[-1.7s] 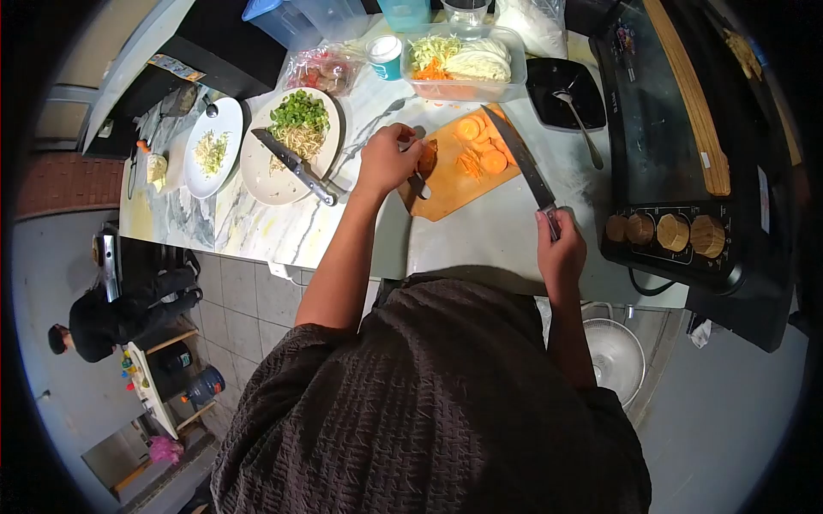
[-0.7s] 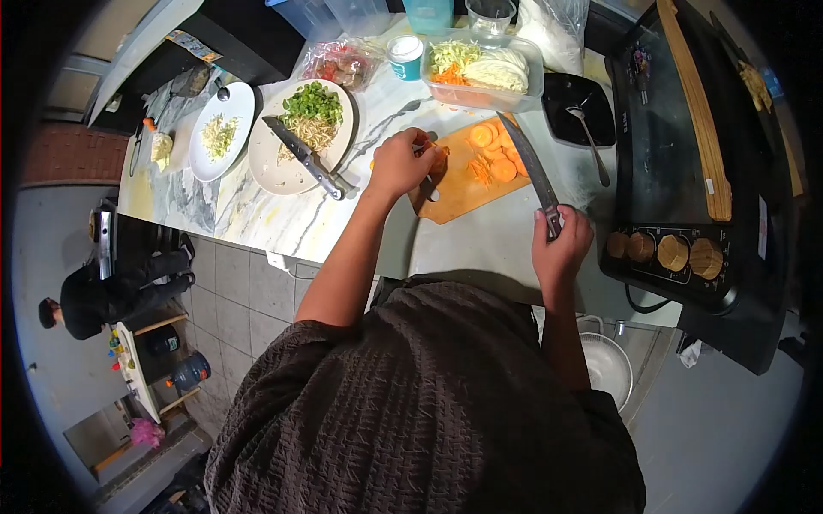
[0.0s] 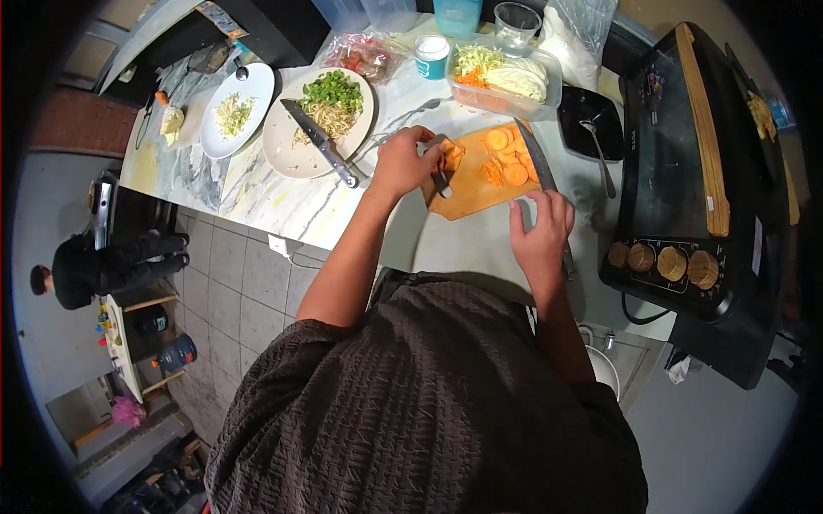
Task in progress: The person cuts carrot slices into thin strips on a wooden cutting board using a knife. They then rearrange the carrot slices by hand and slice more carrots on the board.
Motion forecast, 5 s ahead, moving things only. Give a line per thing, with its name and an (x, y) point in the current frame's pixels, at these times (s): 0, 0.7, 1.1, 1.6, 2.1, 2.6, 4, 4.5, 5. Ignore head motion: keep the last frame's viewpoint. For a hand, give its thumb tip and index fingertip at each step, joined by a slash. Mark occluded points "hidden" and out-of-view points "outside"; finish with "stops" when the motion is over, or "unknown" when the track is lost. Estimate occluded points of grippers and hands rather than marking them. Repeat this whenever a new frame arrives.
handful of thin carrot strips: (492, 171) (492, 171) (492, 171) (494, 170) (491, 171) (491, 171) (486, 173) (493, 113) (476, 74)
left hand: (440, 148)/(429, 140) (366, 181)/(361, 185) (421, 175)/(414, 171) (478, 165)/(481, 155) (479, 157)/(482, 153) (478, 169)/(493, 159) (476, 166)/(475, 158) (468, 104)/(462, 104) (460, 69)/(458, 66)
right hand: (517, 205)/(531, 195) (444, 195)/(452, 185) (492, 196)/(508, 182) (487, 188)/(505, 171) (486, 184)/(502, 168) (485, 181)/(499, 167) (495, 177)/(503, 176) (505, 130)/(509, 135) (480, 73)/(487, 72)

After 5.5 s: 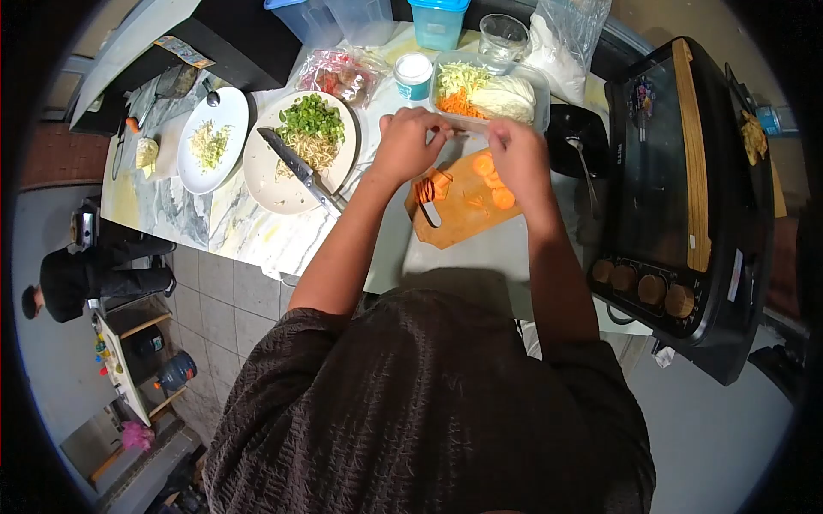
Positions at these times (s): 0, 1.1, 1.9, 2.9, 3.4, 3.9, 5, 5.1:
left hand: (447, 136)/(443, 133) (460, 200)/(459, 188) (469, 207)/(478, 190) (476, 211)/(477, 199) (474, 205)/(476, 197) stops
right hand: (493, 131)/(494, 128) (486, 203)/(491, 202) (495, 223)/(502, 217) (491, 215)/(497, 216) stops

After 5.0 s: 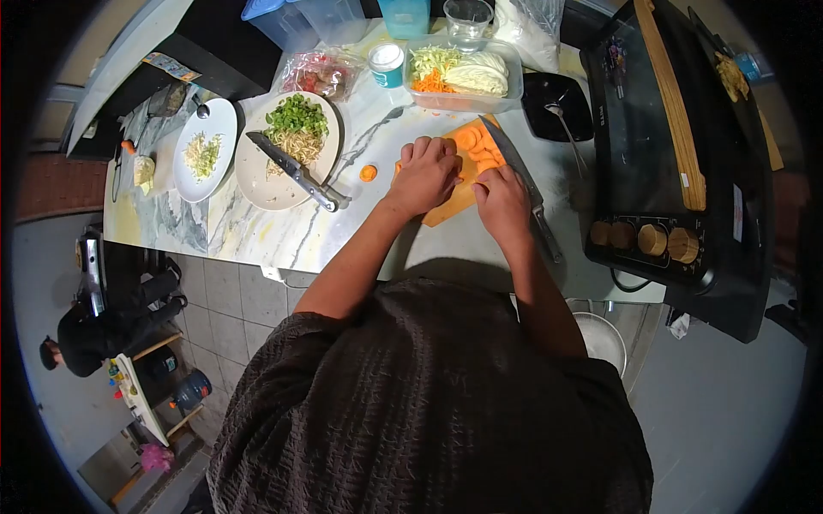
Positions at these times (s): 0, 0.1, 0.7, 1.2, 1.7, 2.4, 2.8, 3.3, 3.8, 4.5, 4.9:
small bunch of carrot strips: (459, 179) (462, 178) (448, 143) (435, 111) (432, 75) hidden hidden hidden hidden hidden hidden
pinch of leftover carrot strips: hidden hidden hidden (458, 176) (456, 177) (487, 127) (454, 86) hidden hidden hidden hidden
round carrot slice: hidden hidden hidden hidden hidden (485, 169) (485, 169) (489, 168) (494, 173) (525, 196) (521, 185)
left hand: (454, 179)/(454, 172) (456, 179)/(456, 172) (455, 177)/(453, 166) (437, 121)/(435, 113) (427, 81)/(423, 70) (417, 122)/(412, 110) (395, 131)/(392, 120) (448, 157)/(448, 145) (443, 163)/(440, 152) (493, 175)/(482, 164) (487, 165)/(481, 157)
right hand: (476, 186)/(483, 180) (478, 186)/(483, 182) (473, 181)/(481, 181) (478, 174)/(485, 172) (459, 179)/(467, 172) (489, 130)/(494, 129) (461, 83)/(465, 78) (487, 178)/(497, 169) (493, 176)/(504, 167) (524, 202)/(536, 197) (522, 194)/(533, 189)

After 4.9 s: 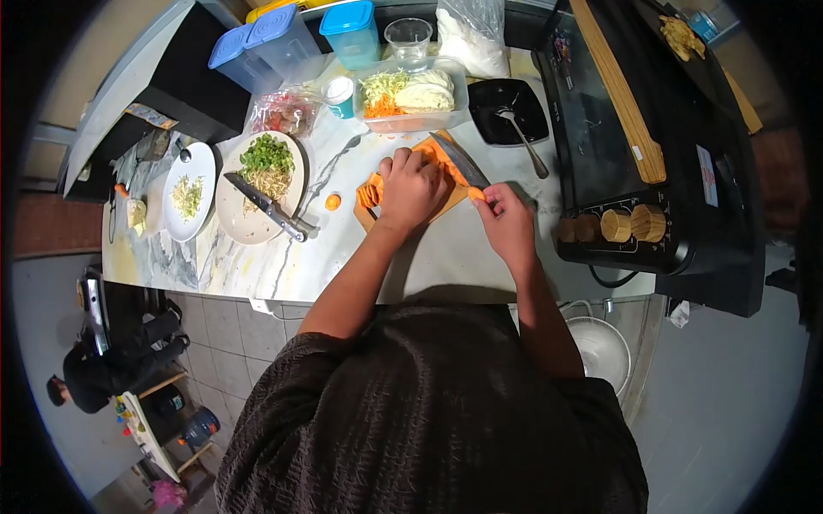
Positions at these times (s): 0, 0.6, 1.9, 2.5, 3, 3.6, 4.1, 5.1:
large dark-bladed kitchen knife: (481, 181) (481, 181) (430, 211) (426, 197) (419, 199) (419, 195) (422, 188) (448, 191)
round carrot slice: (476, 194) (448, 178) stops
small round carrot slice: hidden (407, 176) (415, 192) stops
left hand: (440, 179)/(433, 172) (398, 181)/(396, 181) (411, 193)/(398, 200) (414, 207)/(404, 203) (413, 191)/(404, 207) (415, 193)/(408, 211) (403, 196)/(404, 213) (406, 192)/(399, 197)
right hand: (476, 202)/(488, 195) (457, 186)/(462, 177) (465, 230)/(470, 233) (462, 224)/(468, 231) (460, 228)/(466, 237) (450, 226)/(458, 236) (451, 224)/(460, 232) (472, 225)/(478, 234)

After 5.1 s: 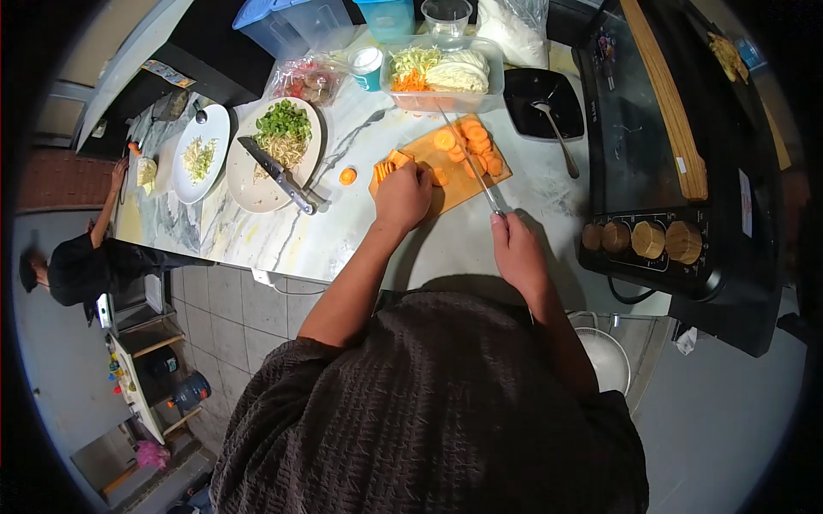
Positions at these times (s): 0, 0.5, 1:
large dark-bladed kitchen knife: (477, 172) (514, 188) (545, 218)
left hand: (428, 174)/(419, 179) (457, 182)/(444, 187) (492, 206)/(486, 199)
right hand: (494, 217)/(499, 228) (522, 232)/(523, 247) (542, 269)/(541, 282)

